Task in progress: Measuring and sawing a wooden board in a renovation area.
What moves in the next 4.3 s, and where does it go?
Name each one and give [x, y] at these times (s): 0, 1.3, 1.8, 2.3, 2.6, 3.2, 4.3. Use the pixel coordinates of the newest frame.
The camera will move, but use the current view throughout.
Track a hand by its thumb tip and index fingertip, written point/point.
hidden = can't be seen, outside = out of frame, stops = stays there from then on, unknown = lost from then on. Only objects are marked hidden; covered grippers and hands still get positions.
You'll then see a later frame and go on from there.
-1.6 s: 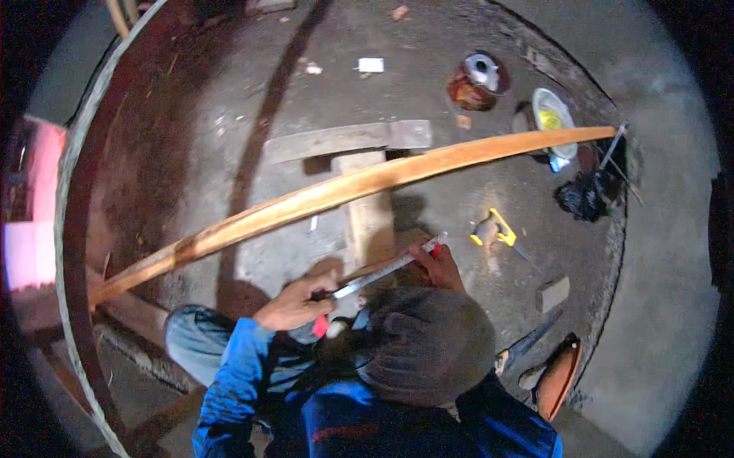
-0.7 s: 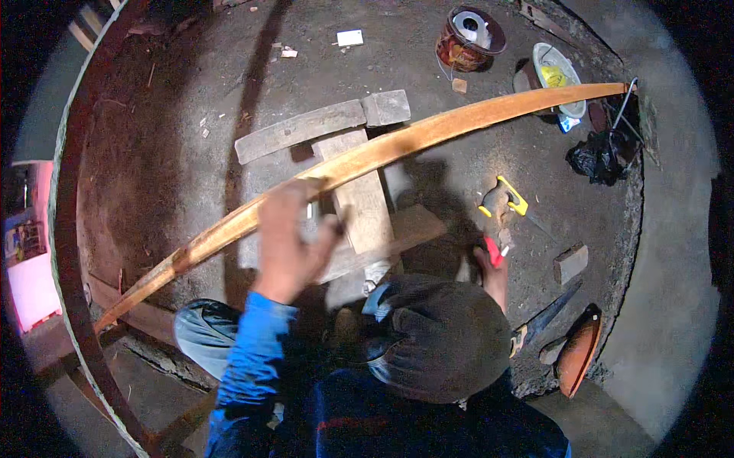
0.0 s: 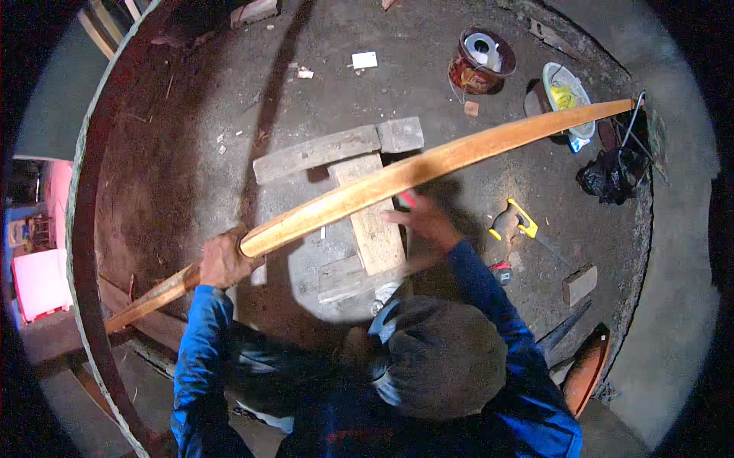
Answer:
long wooden board: [365, 191] [347, 188] [354, 176] [358, 181] [313, 187] [285, 196] [296, 201]
red marker pen: [407, 199] [459, 192] [472, 153] [465, 159] [467, 138] [456, 126] [466, 148]
small wooden stool: [370, 215] [370, 215] [370, 215] [294, 198] [258, 217] [231, 227] [231, 220]
left hand: [258, 256]/[246, 236] [268, 236]/[253, 201] [220, 261]/[208, 241] [225, 182]/[220, 148] [193, 207]/[183, 173] [175, 206]/[170, 179] [179, 196]/[165, 169]
right hand: [387, 216]/[399, 192] [436, 199]/[433, 185] [449, 147]/[456, 160] [438, 149]/[447, 162] [440, 130]/[446, 136] [445, 109]/[445, 117] [460, 121]/[450, 127]

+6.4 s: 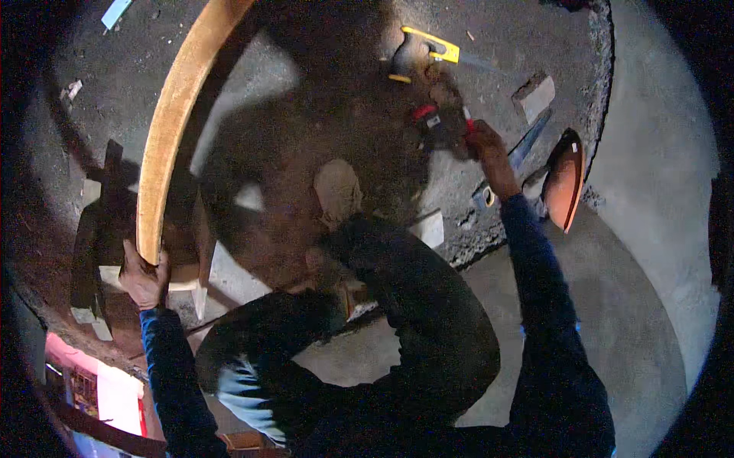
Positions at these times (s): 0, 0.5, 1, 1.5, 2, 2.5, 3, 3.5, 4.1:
long wooden board: [158, 160] [162, 142] [165, 120] [152, 93] [151, 91] [154, 140] [155, 145] [152, 163] [156, 152]
red marker pen: [469, 123] [421, 177] [461, 231] [492, 278] [444, 276] [577, 376] [374, 213] [384, 196] [422, 107]
left hand: [158, 248]/[125, 236] [159, 234]/[125, 219] [160, 223]/[124, 204] [152, 206]/[116, 189] [149, 196]/[113, 182] [159, 211]/[132, 202] [161, 216]/[125, 203] [162, 219]/[125, 208] [160, 226]/[125, 214]
right hand: [467, 136]/[462, 131] [432, 174]/[414, 167] [489, 254]/[487, 246] [488, 278]/[487, 276] [437, 279]/[442, 275] [573, 365]/[580, 354] [367, 222]/[373, 211] [369, 202]/[375, 197] [411, 123]/[437, 99]

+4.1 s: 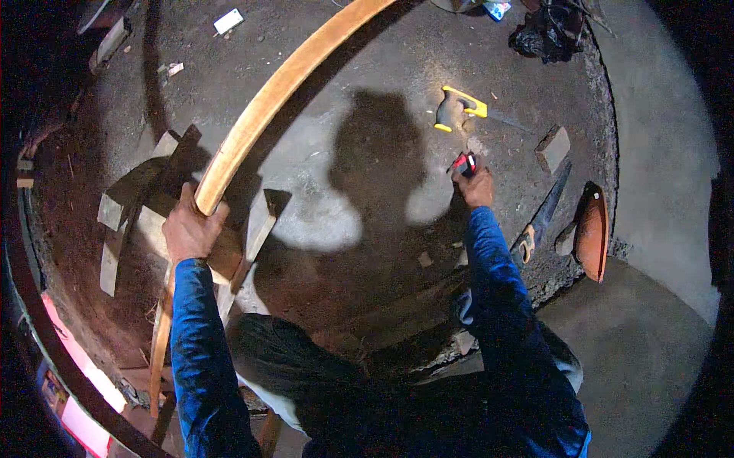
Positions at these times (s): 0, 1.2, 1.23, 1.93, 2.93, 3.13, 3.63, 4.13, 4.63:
long wooden board: [235, 149] [244, 143] [244, 144] [233, 143] [204, 171] stops
red and black tape measure: [466, 164] [399, 190] stops
red marker pen: [461, 163] [354, 280] [351, 284] [414, 270] [436, 272] [427, 279] [412, 284] [403, 283] [409, 285]
small wooden stool: [186, 238] [186, 238] [186, 238] [186, 238] [194, 215] [192, 220] [154, 229] [135, 221] [180, 227]
yellow-handled narrow saw: [476, 109] [359, 221] [345, 254] stops
left hand: [220, 207]/[189, 184] [226, 201]/[199, 182] [226, 202]/[198, 183] [224, 194]/[199, 172] [247, 275]/[234, 267] [231, 286]/[222, 272] [180, 285]/[165, 273] [149, 276]/[145, 271] [224, 282]/[209, 271]
right hand: [453, 177]/[473, 156] [366, 266]/[366, 251] [359, 273]/[358, 258] [408, 282]/[416, 270] [436, 276]/[435, 276] [426, 284]/[430, 280] [413, 289]/[417, 284] [400, 291]/[405, 285] [403, 291]/[410, 286]

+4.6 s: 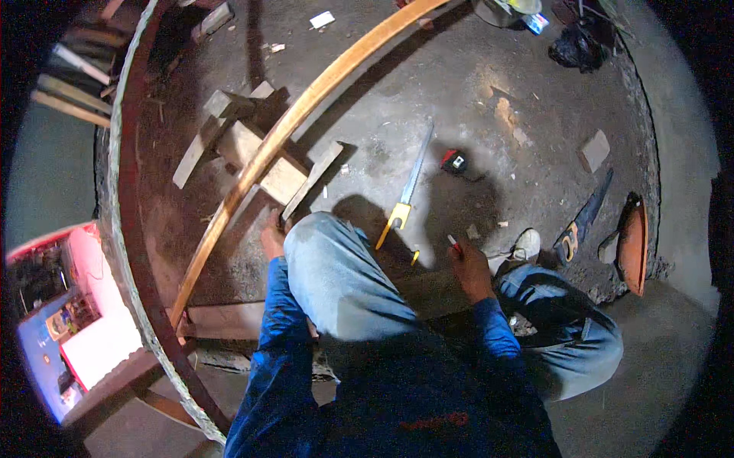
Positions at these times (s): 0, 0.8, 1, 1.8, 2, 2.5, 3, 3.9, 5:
red marker pen: [455, 246] [473, 261] [468, 255] [418, 250] [434, 256] [442, 256] [570, 246] [590, 244] [409, 186]
large wide-bladed handsaw: [585, 218] [585, 218] [585, 218] [585, 218] [585, 218] [585, 218] [587, 222] [595, 216] [337, 162]
small white pen cap: [325, 191] hidden hidden [399, 253] [426, 256] [443, 257] [375, 288] hidden hidden
left hand: [286, 221]/[275, 209] [341, 207]/[337, 201] [342, 214]/[338, 210] [381, 238]/[383, 233] [404, 241]/[407, 235] [422, 248]/[420, 245] [344, 260]/[353, 278] [365, 237]/[371, 258] [297, 109]/[268, 111]
right hand: [449, 250]/[456, 249] [469, 261]/[473, 249] [463, 259]/[469, 259] [424, 264]/[419, 241] [436, 272]/[434, 247] [451, 265]/[452, 255] [576, 234]/[573, 230] [583, 232]/[583, 243] [400, 208]/[393, 200]

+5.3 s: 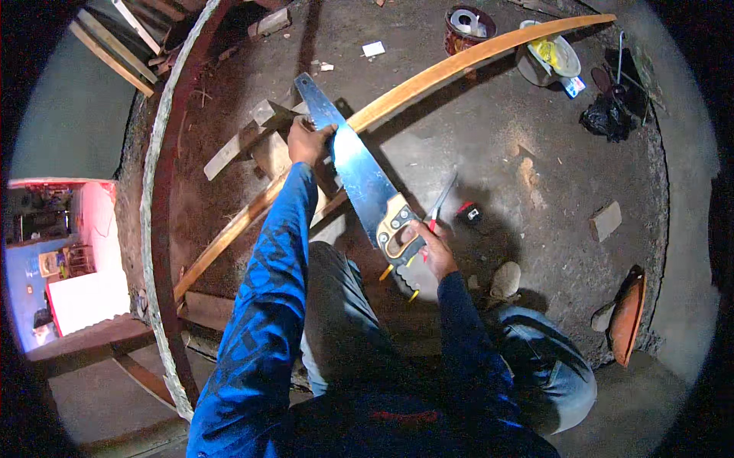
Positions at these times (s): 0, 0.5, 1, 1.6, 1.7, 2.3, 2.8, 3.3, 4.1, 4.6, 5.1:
red marker pen: [431, 229] [441, 211] [433, 211] [434, 211] [429, 211] [367, 123] [359, 132] [384, 183] [337, 261] [349, 264] [402, 260]
large wide-bladed handsaw: [365, 181] [368, 169] [364, 163] [366, 164] [362, 165] [355, 158] [357, 161] [357, 161] [343, 164] stops
small white pen cap: hidden hidden hidden hidden hidden hidden hidden hidden [365, 207] [376, 218] [403, 237]
left hand: [334, 126]/[315, 127] [340, 124]/[313, 120] [340, 125]/[315, 121] [341, 125]/[317, 123] [339, 126]/[314, 124] [345, 125]/[317, 123] [346, 123]/[317, 120] [343, 124]/[315, 120] [353, 199]/[364, 179] [369, 207]/[381, 188] [392, 221]/[414, 213]
right hand: [417, 225]/[413, 228] [427, 215]/[425, 219] [423, 212]/[420, 218] [422, 217]/[421, 221] [421, 220]/[420, 222] [381, 125]/[384, 121] [373, 133]/[371, 122] [409, 184]/[412, 174] [398, 234]/[402, 225] [400, 235]/[404, 230] [431, 234]/[433, 239]

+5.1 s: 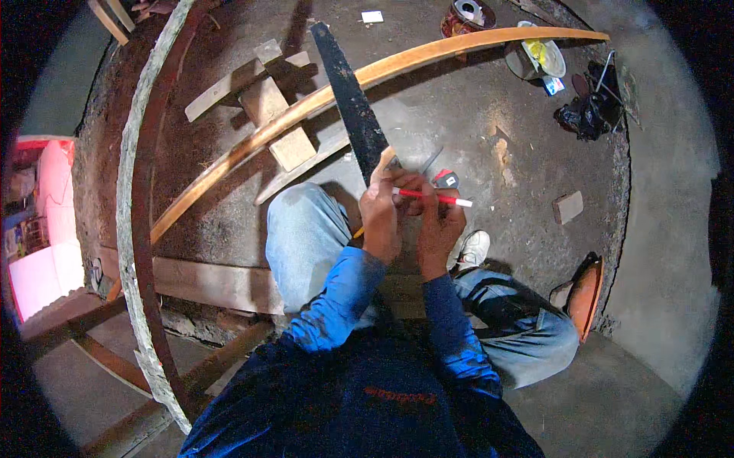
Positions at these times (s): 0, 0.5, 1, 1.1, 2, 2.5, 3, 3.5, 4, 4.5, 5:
red marker pen: [434, 197] [425, 205] [466, 217] [485, 180] stops
large wide-bladed handsaw: [357, 112] [357, 112] [356, 116] [338, 120] [462, 105] [485, 144] [489, 122] [443, 111] [429, 114] [398, 111] [390, 108]
left hand: [388, 173]/[408, 169] [382, 182]/[404, 178] [344, 134]/[323, 137] [328, 132]/[311, 137] [437, 87]/[438, 95] [431, 109]/[436, 117] [335, 89]/[339, 95] [362, 101]/[355, 102] [340, 74]/[322, 84] [346, 71]/[329, 84] [350, 69]/[328, 83]
right hand: [427, 189]/[426, 195] [419, 198]/[419, 202] [471, 215]/[462, 215] [460, 218]/[451, 217] [524, 224]/[512, 214] [522, 236]/[513, 234] [511, 206]/[509, 191] [482, 196]/[479, 185] [463, 213]/[473, 197] [451, 209]/[465, 198] [451, 205]/[460, 195]

